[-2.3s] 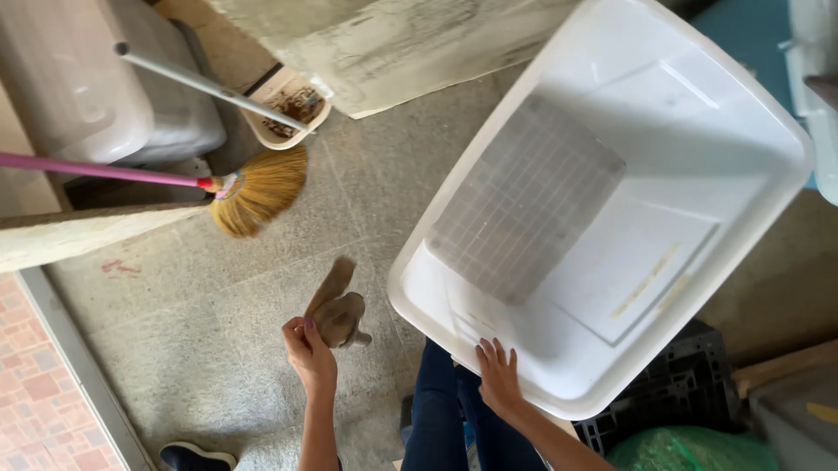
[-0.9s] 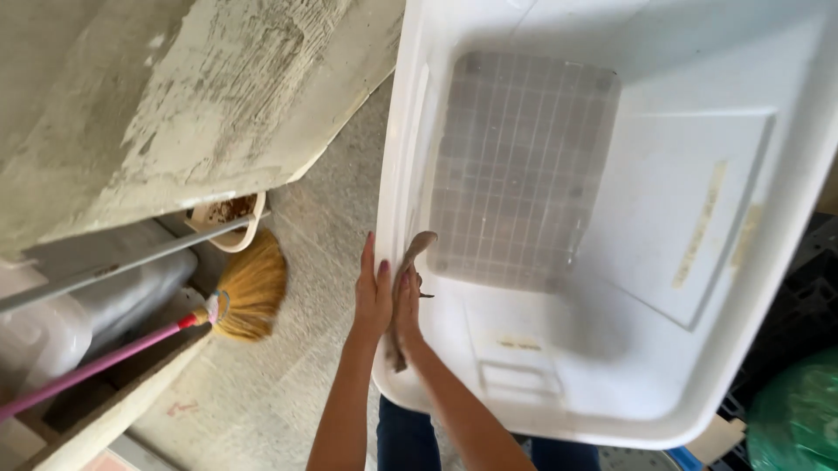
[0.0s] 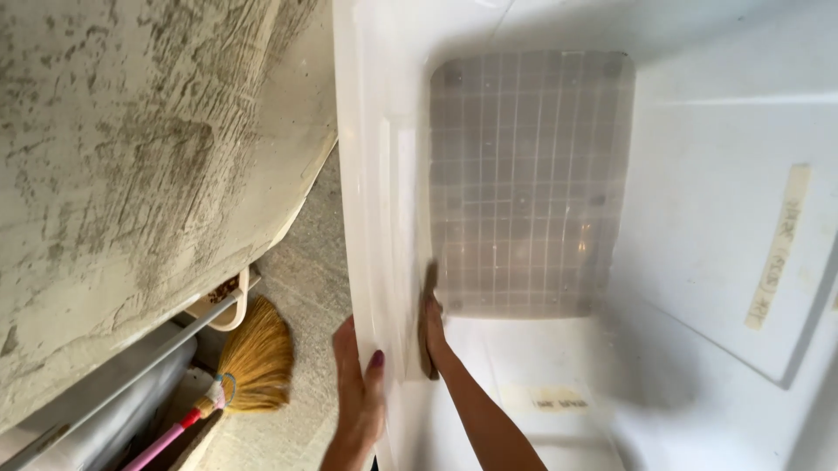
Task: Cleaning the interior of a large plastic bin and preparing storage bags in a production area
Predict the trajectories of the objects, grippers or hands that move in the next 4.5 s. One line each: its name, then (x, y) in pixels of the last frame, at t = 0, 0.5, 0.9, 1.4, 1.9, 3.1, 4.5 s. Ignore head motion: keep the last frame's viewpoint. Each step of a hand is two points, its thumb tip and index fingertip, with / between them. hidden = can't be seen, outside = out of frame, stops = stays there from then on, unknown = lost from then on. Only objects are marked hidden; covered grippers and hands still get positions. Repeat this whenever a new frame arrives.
large white plastic bin: (570, 216) (553, 171) (549, 170) (551, 166) (565, 170) (545, 161) (569, 169)
brown cleaning cloth: (427, 321) (425, 126) (429, 237) (426, 178) (408, 267) (430, 225) (395, 199)
left hand: (379, 358)/(359, 317) (374, 350)/(366, 316) (369, 349)/(363, 319) (365, 348)/(359, 314) (362, 344)/(353, 308) (362, 336)/(356, 305) (349, 328)/(340, 299)
right hand: (434, 296)/(429, 289) (426, 112)/(428, 103) (436, 205)/(441, 196) (426, 149)/(427, 145) (411, 259)/(423, 223) (433, 198)/(421, 199) (395, 192)/(401, 168)

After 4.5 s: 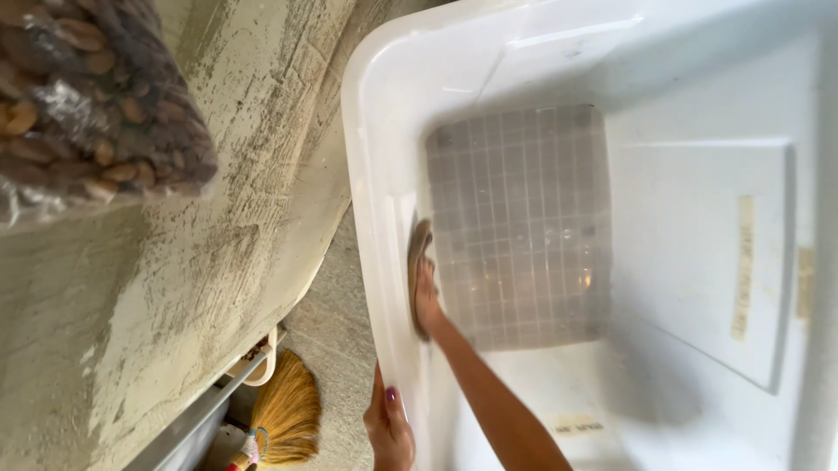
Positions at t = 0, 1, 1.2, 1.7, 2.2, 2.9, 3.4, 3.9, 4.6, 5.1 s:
large white plastic bin: (563, 235) outside outside (638, 323) hidden hidden hidden hidden hidden hidden
brown cleaning cloth: (418, 272) outside outside (793, 463) (610, 450) (627, 429) outside outside outside outside
left hand: (390, 392)/(379, 364) outside outside outside (344, 442)/(346, 420) (367, 389)/(346, 375) outside outside outside unknown
right hand: (418, 268)/(420, 243) outside outside outside/(736, 465) outside/(586, 445) (600, 462)/(596, 453) outside outside outside outside

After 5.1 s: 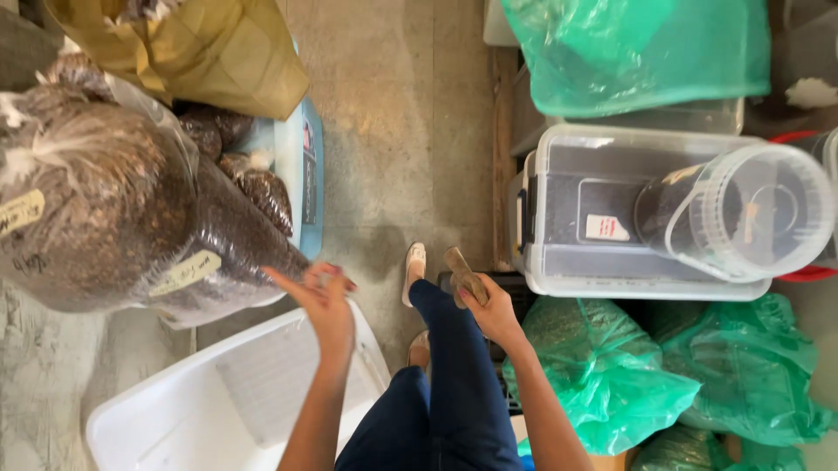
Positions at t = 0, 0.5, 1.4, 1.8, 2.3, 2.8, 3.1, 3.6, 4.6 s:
brown cleaning cloth: (463, 276) (488, 170) (470, 67) (480, 39) (498, 60) (514, 79) (514, 93) (540, 87) (559, 84)
left hand: (337, 269)/(261, 266) (438, 148)/(437, 133) (459, 38)/(476, 95) outside/(508, 54) outside/(500, 73) outside/(519, 89) (508, 61)/(526, 88) unknown
right hand: (462, 289)/(466, 274) (480, 183)/(484, 174) (447, 75)/(470, 50) (466, 59)/(478, 38) (486, 90)/(492, 61) (504, 106)/(507, 78) (506, 113)/(509, 89) (536, 95)/(539, 83) (554, 95)/(556, 85)

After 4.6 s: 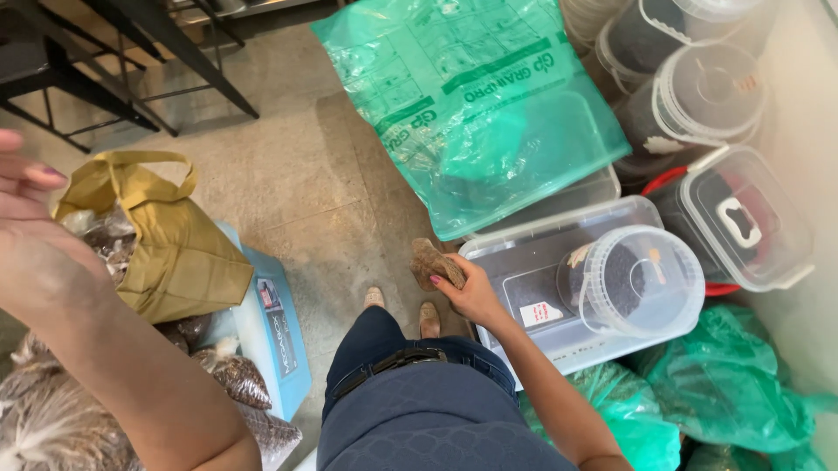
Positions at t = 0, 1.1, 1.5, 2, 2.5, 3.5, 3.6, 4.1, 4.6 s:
brown cleaning cloth: (435, 266) (434, 353) (466, 389) (498, 434) (524, 425) (501, 396) (500, 396) (494, 387) (495, 390)
left hand: outside/(2, 144) (427, 263)/(448, 250) (443, 350)/(451, 343) (512, 418)/(508, 390) (544, 419)/(539, 397) (525, 388)/(520, 384) (522, 384)/(518, 382) (511, 373)/(510, 373) (509, 378)/(507, 374)
right hand: (433, 277)/(433, 265) (421, 358)/(433, 353) (441, 396)/(465, 389) (473, 445)/(503, 439) (491, 423)/(517, 422) (473, 399)/(487, 392) stops

